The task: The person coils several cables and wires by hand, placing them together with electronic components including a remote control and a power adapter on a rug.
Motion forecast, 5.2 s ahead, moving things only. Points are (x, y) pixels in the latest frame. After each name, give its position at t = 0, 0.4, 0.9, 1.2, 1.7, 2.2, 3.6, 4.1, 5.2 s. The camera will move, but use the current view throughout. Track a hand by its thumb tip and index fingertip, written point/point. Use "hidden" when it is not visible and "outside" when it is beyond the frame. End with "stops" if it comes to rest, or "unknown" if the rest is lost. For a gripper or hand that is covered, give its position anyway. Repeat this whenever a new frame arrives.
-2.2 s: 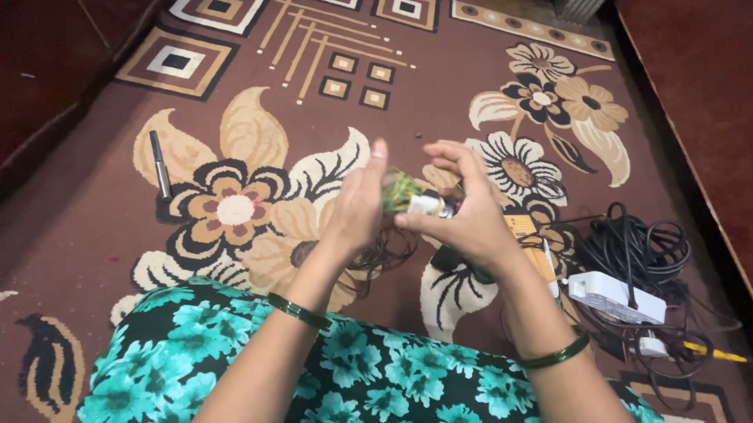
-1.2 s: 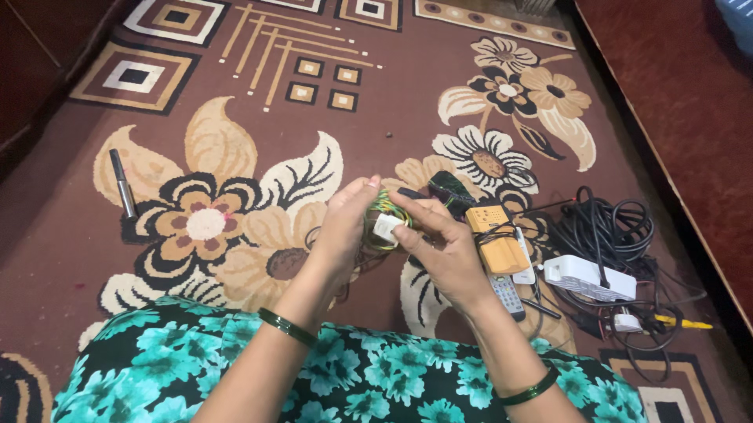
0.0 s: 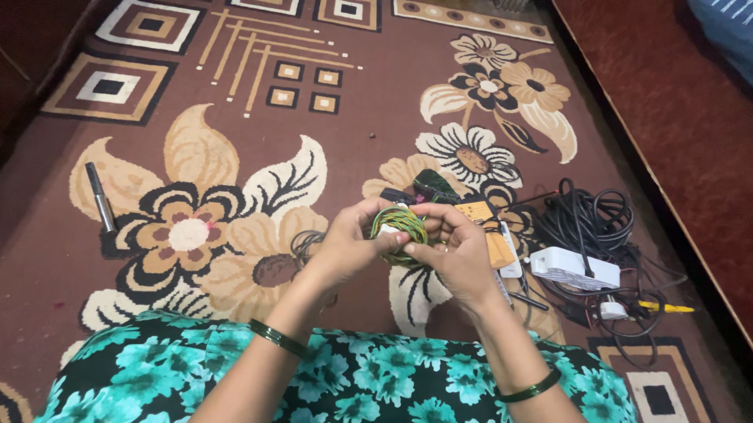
green-yellow wire coil with white plug: (398, 231) (408, 238) (422, 251) (445, 243) (508, 235) (569, 223) (550, 188) (517, 178) (539, 176)
black cable with white plug and yellow tape: (626, 314) (626, 314) (626, 314) (626, 314) (626, 314) (626, 314) (626, 314) (626, 314) (605, 305)
white power strip: (574, 268) (574, 268) (574, 268) (574, 268) (574, 268) (574, 268) (579, 243) (559, 221) (558, 207)
left hand: (407, 236)/(407, 217) (416, 243)/(418, 222) (428, 259)/(429, 236) (448, 253)/(439, 228) (502, 242)/(501, 217) (557, 223)/(557, 219) (583, 248)/(601, 203) (560, 227)/(571, 180) (558, 204)/(564, 168)
right hand: (408, 249)/(413, 211) (421, 258)/(419, 214) (431, 268)/(449, 230) (454, 248)/(470, 227) (516, 242)/(530, 225) (597, 243)/(591, 236) (603, 281)/(607, 278) (649, 302)/(658, 303) (548, 254)/(550, 258)

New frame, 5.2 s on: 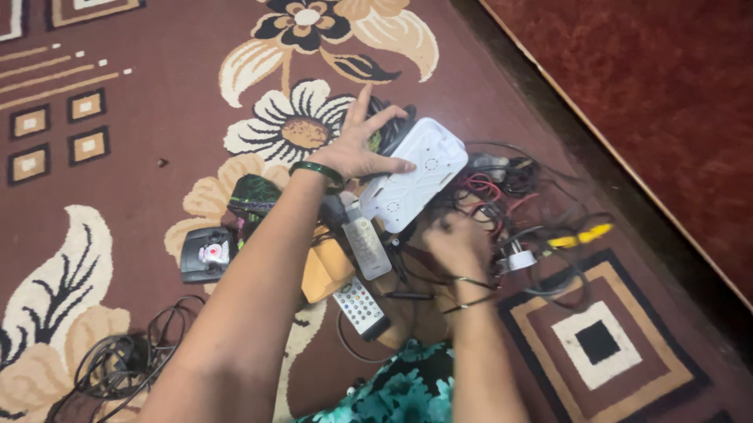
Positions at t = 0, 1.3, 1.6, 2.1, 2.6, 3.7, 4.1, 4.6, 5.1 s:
green-yellow wire coil with white plug: (372, 143) (390, 181) stops
black cable with white plug and yellow tape: (524, 256) (618, 279) (585, 261) (376, 343) outside outside (155, 397) (102, 358) (173, 318)
white power strip: (412, 174) (435, 249) (415, 296) stops
left hand: (407, 174)/(406, 116) (454, 292)/(480, 217) (493, 332)/(505, 254) (372, 355)/(378, 356) outside outside outside unknown
right hand: (433, 228)/(441, 229) outside/(714, 334) (744, 302)/(673, 328) (521, 244)/(497, 239) (193, 399)/(179, 304) (226, 407)/(260, 421) (242, 394)/(249, 408) outside outside

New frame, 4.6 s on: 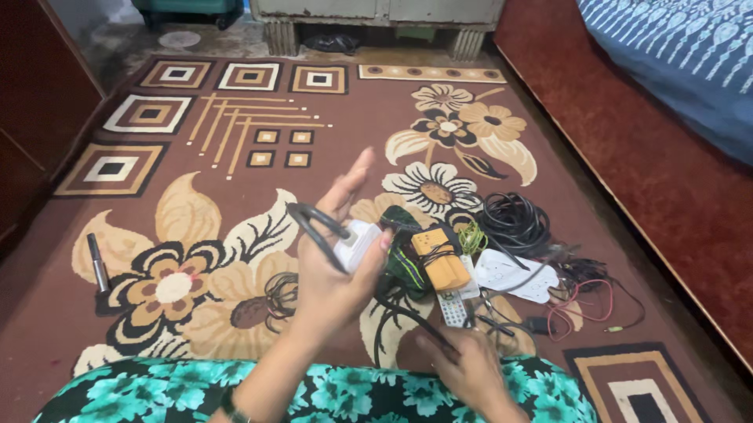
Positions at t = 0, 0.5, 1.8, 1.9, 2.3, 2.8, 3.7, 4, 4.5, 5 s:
black cable with white plug and yellow tape: (351, 247) (381, 243) (304, 215) (323, 229) (385, 313) (412, 341) (313, 216) (310, 205) (359, 226) (369, 243)
left hand: (388, 239)/(364, 176) (426, 267)/(398, 241) (302, 198)/(309, 179) (334, 216)/(338, 197) (428, 303)/(431, 284) (420, 320)/(459, 354) (271, 174)/(306, 163) (273, 167)/(305, 157) (337, 182)/(375, 176) (348, 205)/(397, 211)
right hand: (424, 342)/(438, 349) (469, 271)/(480, 298) (406, 302)/(416, 294) (409, 299)/(419, 291) (436, 248)/(458, 269) (433, 223)/(423, 255) (413, 291)/(433, 284) (439, 285)/(456, 285) (410, 275)/(414, 241) (427, 225)/(430, 205)

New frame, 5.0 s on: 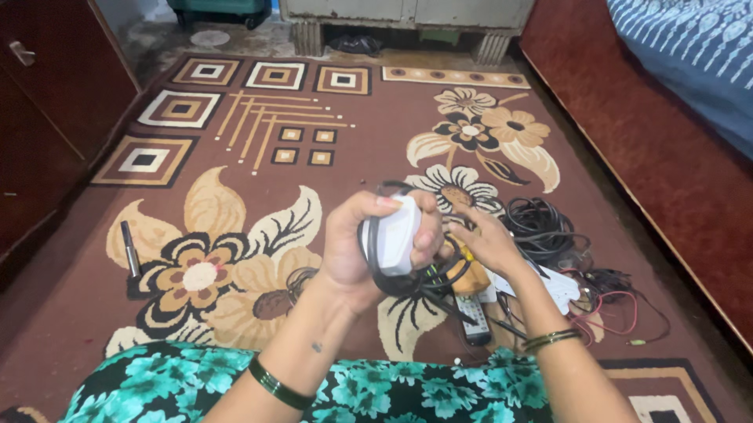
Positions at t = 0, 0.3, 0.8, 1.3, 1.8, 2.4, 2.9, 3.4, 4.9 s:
black cable with white plug and yellow tape: (394, 241) (392, 248) (416, 274) (440, 236) (484, 227) (529, 216) (403, 254) (417, 252) (410, 281)
left hand: (383, 200)/(430, 209) (391, 219)/(426, 230) (481, 289)/(484, 292) (441, 202)/(470, 195) (465, 225)/(485, 221) (440, 236)/(455, 247) (414, 249)/(427, 236) (424, 252)/(444, 230) (397, 247)/(444, 267)
right hand: (450, 227)/(453, 207) (485, 218)/(486, 228) (426, 258)/(435, 251) (462, 273)/(494, 234) (475, 241)/(491, 206) (508, 221)/(542, 180) (381, 316)/(412, 233) (482, 199)/(464, 179) (430, 192)/(424, 219)

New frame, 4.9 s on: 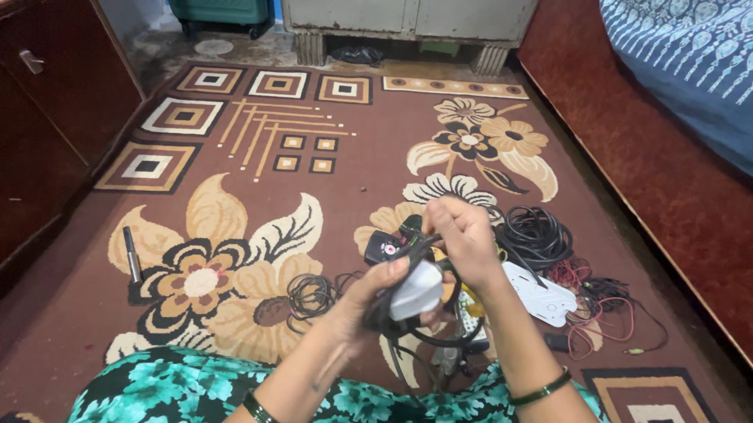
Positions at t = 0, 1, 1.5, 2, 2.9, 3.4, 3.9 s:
black cable with white plug and yellow tape: (412, 290) (364, 187) (249, 184) (248, 206) (265, 199) (254, 211) (270, 208)
left hand: (399, 257)/(445, 276) (334, 148)/(381, 147) (209, 151)/(244, 155) (216, 177)/(241, 179) (245, 168)/(268, 180) (227, 189)/(247, 195) (252, 181)/(269, 185)
right hand: (431, 201)/(426, 227) (337, 284)/(356, 252) (439, 299)/(429, 312) (578, 282)/(590, 289) (481, 291)/(484, 282) (636, 270)/(671, 288) (616, 265)/(641, 252)

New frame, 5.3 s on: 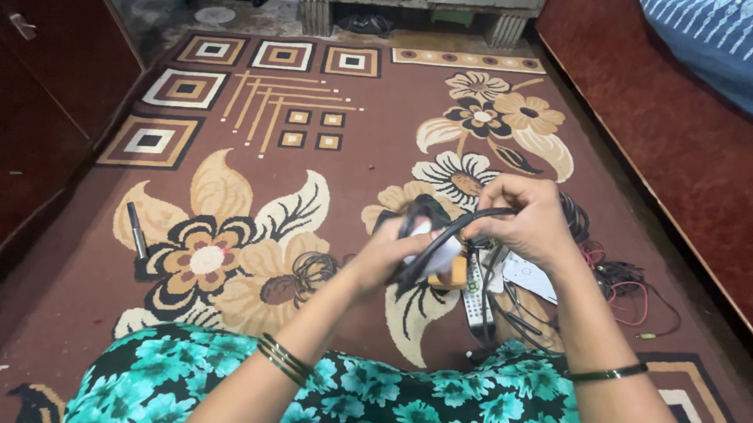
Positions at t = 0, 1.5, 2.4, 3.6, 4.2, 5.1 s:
black cable with white plug and yellow tape: (426, 249) (433, 257) (382, 207) (402, 229) (444, 278) (408, 218)
left hand: (435, 227)/(452, 240) (444, 238)/(449, 250) (344, 158)/(405, 162) (431, 247)/(407, 212) (424, 240)/(484, 257) (459, 243)/(423, 203)
right hand: (467, 227)/(482, 213) (505, 185)/(511, 189) (441, 257)/(440, 246) (515, 248)/(529, 235) (459, 189)/(450, 210) (459, 251)/(481, 254)

